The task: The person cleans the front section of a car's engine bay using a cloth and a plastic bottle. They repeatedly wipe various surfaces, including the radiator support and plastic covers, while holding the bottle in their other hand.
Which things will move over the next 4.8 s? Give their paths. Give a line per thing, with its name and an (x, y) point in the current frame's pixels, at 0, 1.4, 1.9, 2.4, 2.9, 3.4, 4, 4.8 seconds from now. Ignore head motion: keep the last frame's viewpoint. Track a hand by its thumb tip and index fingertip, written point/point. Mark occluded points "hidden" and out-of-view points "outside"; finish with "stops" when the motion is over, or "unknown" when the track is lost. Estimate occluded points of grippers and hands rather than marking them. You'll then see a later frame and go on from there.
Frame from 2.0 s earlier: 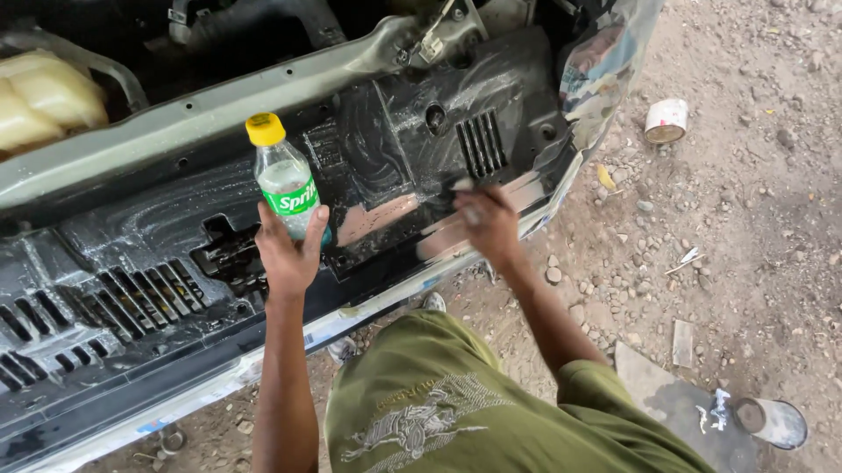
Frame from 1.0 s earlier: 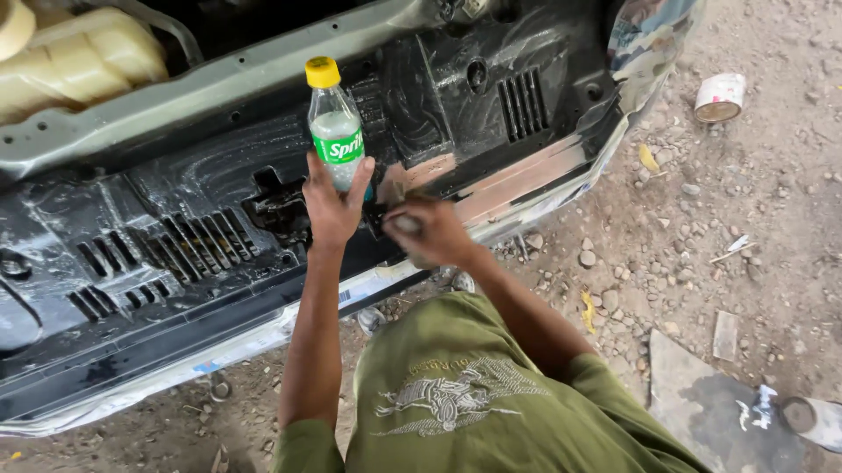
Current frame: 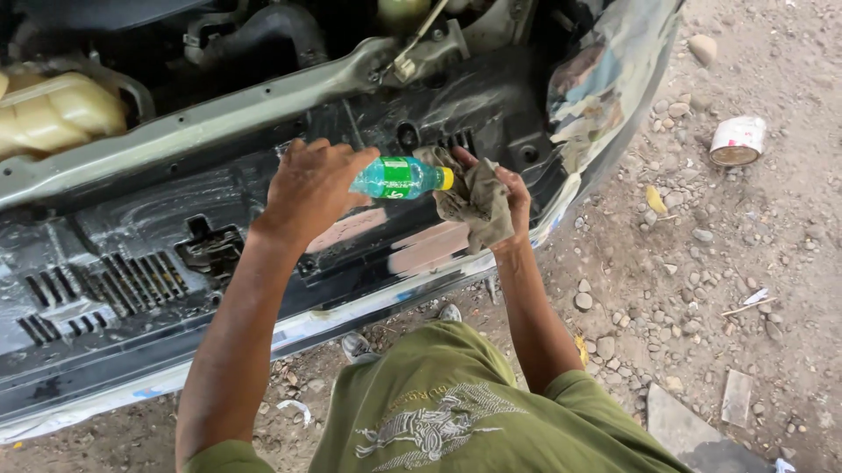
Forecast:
Sprite plastic bottle with yellow cap: (392, 177) (292, 102) (294, 107) (293, 106) (292, 105) (291, 103) (292, 106) (295, 109)
grey-brown cloth rag: (474, 198) (467, 64) (460, 81) (466, 79) (465, 99) (450, 119) (479, 114) (464, 165)
left hand: (367, 205)/(374, 152) (324, 123)/(294, 109) (325, 128)/(296, 112) (325, 129)/(294, 113) (325, 127)/(300, 120) (322, 124)/(297, 116) (323, 129)/(298, 119) (326, 133)/(296, 121)
right hand: (502, 167)/(456, 151) (460, 55)/(469, 22) (468, 36)/(491, 9) (463, 44)/(470, 17) (458, 101)/(477, 60) (441, 121)/(459, 80) (464, 135)/(493, 93) (459, 177)/(465, 156)

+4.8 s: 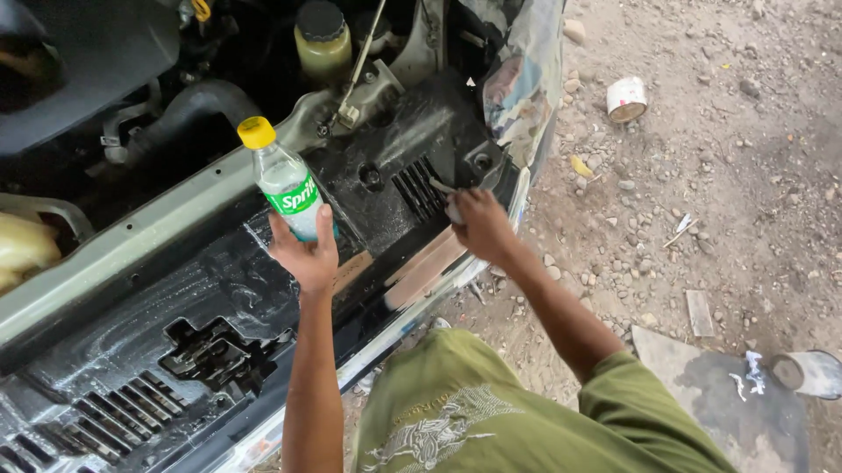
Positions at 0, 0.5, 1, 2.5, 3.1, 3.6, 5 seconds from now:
Sprite plastic bottle with yellow cap: (289, 188) (287, 195) (284, 191) (279, 189) (262, 207) (264, 230) (270, 231)
grey-brown cloth rag: (454, 204) (468, 162) (462, 167) (438, 227) (397, 205) (387, 261) (427, 244)
left hand: (326, 205)/(291, 198) (325, 210)/(295, 207) (325, 208)/(294, 206) (321, 210)/(292, 207) (301, 228)/(284, 225) (304, 243)/(279, 232) (308, 241)/(290, 232)
right hand: (452, 215)/(453, 194) (459, 180)/(483, 136) (463, 196)/(476, 153) (450, 245)/(437, 216) (407, 222)/(389, 195) (399, 287)/(383, 245) (418, 248)/(405, 243)

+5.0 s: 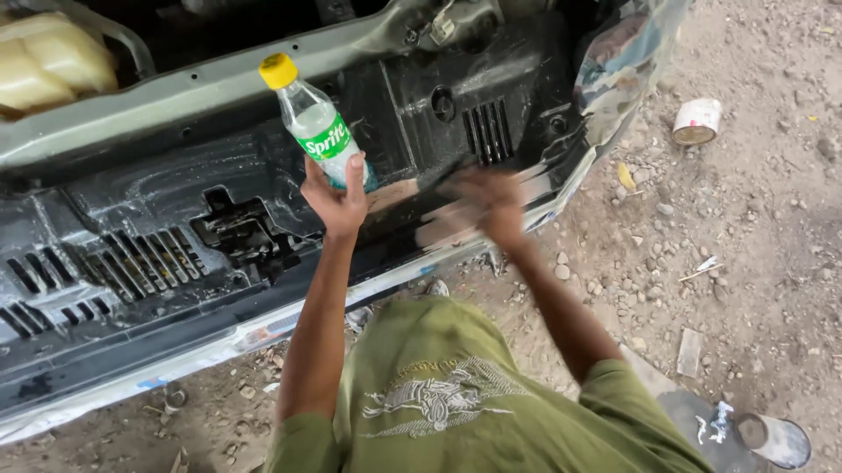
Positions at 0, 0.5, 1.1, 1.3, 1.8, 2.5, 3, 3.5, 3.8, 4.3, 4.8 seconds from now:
Sprite plastic bottle with yellow cap: (320, 130) (332, 120) (223, 246) (192, 289) (184, 299) (195, 301) (221, 299) (357, 306) (418, 301) (586, 356) (587, 387)
grey-brown cloth rag: (471, 192) (526, 192) (364, 249) (394, 227) (386, 219) (389, 224) (401, 224) (399, 312) (450, 349) (537, 367) (537, 396)
left hand: (358, 151)/(339, 138) (367, 150)/(348, 138) (255, 274)/(242, 256) (220, 316)/(210, 291) (206, 332)/(203, 310) (212, 333)/(218, 312) (238, 330)/(237, 314) (372, 351)/(376, 324) (428, 347)/(429, 314) (538, 367)/(566, 331) (541, 385)/(581, 360)
right hand: (460, 194)/(449, 184) (511, 191)/(529, 175) (369, 248)/(369, 228) (391, 224)/(391, 206) (383, 227)/(370, 213) (375, 234)/(382, 210) (384, 228)/(385, 213) (437, 299)/(403, 284) (448, 333)/(456, 311) (493, 357)/(509, 337) (526, 360)/(545, 350)

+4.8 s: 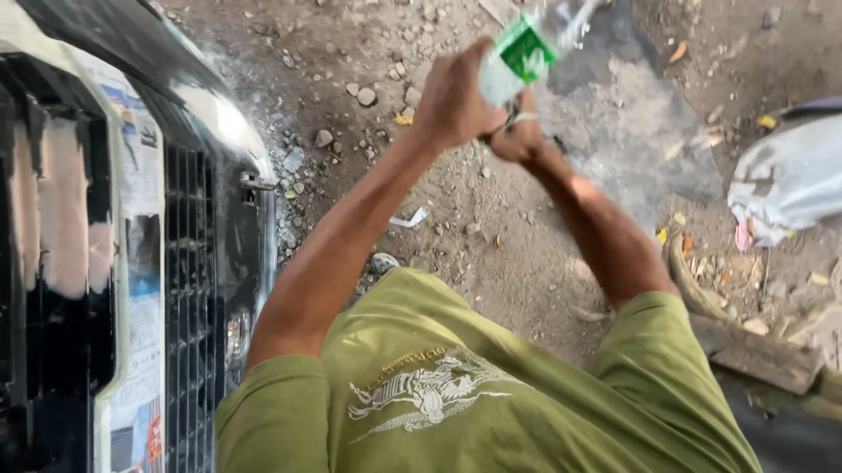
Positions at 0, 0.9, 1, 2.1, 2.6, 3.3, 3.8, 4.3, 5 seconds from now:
Sprite plastic bottle with yellow cap: (524, 55) (570, 59) (575, 59) (561, 52) (631, 114) (575, 78) (388, 94) (367, 175) (366, 223)
grey-brown cloth rag: (509, 118) (569, 119) (565, 125) (616, 87) (588, 157) (607, 104) (553, 220) (407, 161) (354, 150)
left hand: (500, 106)/(496, 44) (556, 131)/(548, 65) (568, 137)/(564, 66) (585, 89)/(571, 40) (577, 137)/(584, 96) (562, 122)/(561, 40) (420, 131)/(398, 99) (397, 214)/(387, 181) (406, 251)/(373, 196)
right hand: (472, 110)/(472, 84) (519, 146)/(530, 83) (518, 150)/(547, 74) (584, 140)/(629, 50) (548, 165)/(569, 104) (576, 125)/(590, 87) (534, 238)/(544, 236) (421, 153)/(404, 151) (372, 139)/(354, 150)

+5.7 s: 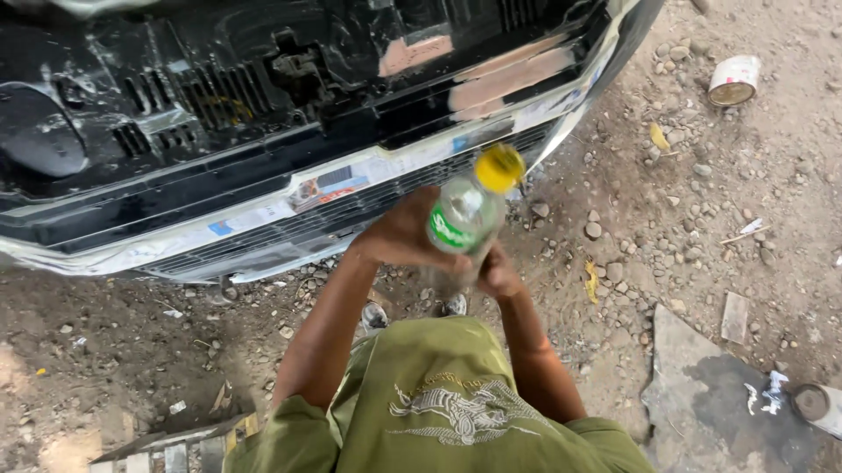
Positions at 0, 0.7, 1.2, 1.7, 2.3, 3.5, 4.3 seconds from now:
Sprite plastic bottle with yellow cap: (463, 217) (387, 235) (386, 232) (391, 241) (379, 262) (248, 283) (242, 284)
grey-brown cloth rag: (454, 276) (460, 250) (459, 252) (460, 248) (459, 267) (399, 174) (330, 210)
left hand: (464, 267)/(485, 212) (368, 277)/(357, 227) (347, 246)/(345, 234) (357, 274)/(355, 238) (359, 299)/(359, 270) (249, 326)/(265, 275) (240, 329)/(255, 282)
right hand: (491, 254)/(466, 215) (477, 231)/(448, 196) (473, 218)/(443, 214) (474, 217)/(452, 219) (470, 243)/(428, 224) (387, 172)/(401, 152) (352, 194)/(332, 174)

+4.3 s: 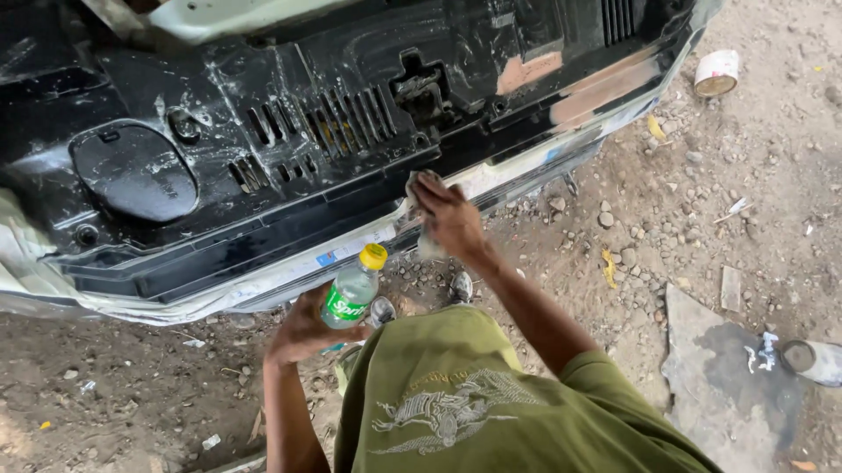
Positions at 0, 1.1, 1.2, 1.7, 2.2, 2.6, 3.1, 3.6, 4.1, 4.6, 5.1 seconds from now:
Sprite plastic bottle with yellow cap: (351, 294) (400, 256) (403, 255) (419, 242) (442, 222) (445, 218) (449, 209) (448, 201) (455, 208) (470, 209) (458, 218)
grey-brown cloth rag: (424, 210) (504, 181) (553, 132) (632, 68) (624, 77) (636, 69) (611, 67) (633, 40) (597, 92) (564, 152) (577, 117)
left hand: (363, 342)/(359, 291) (423, 293)/(406, 252) (428, 290)/(411, 253) (445, 277)/(426, 243) (466, 255)/(448, 228) (470, 252)/(448, 223) (474, 243)/(457, 218) (472, 239)/(453, 213) (481, 242)/(460, 219) (495, 246)/(475, 217) (483, 254)/(464, 230)
right hand: (445, 193)/(427, 173) (519, 156)/(507, 133) (542, 128)/(531, 115) (620, 81)/(615, 68) (646, 64)/(656, 31) (634, 80)/(642, 49) (613, 78)/(615, 62) (629, 57)/(642, 22) (612, 85)/(624, 57) (568, 139)/(557, 113) (575, 129)/(566, 116)

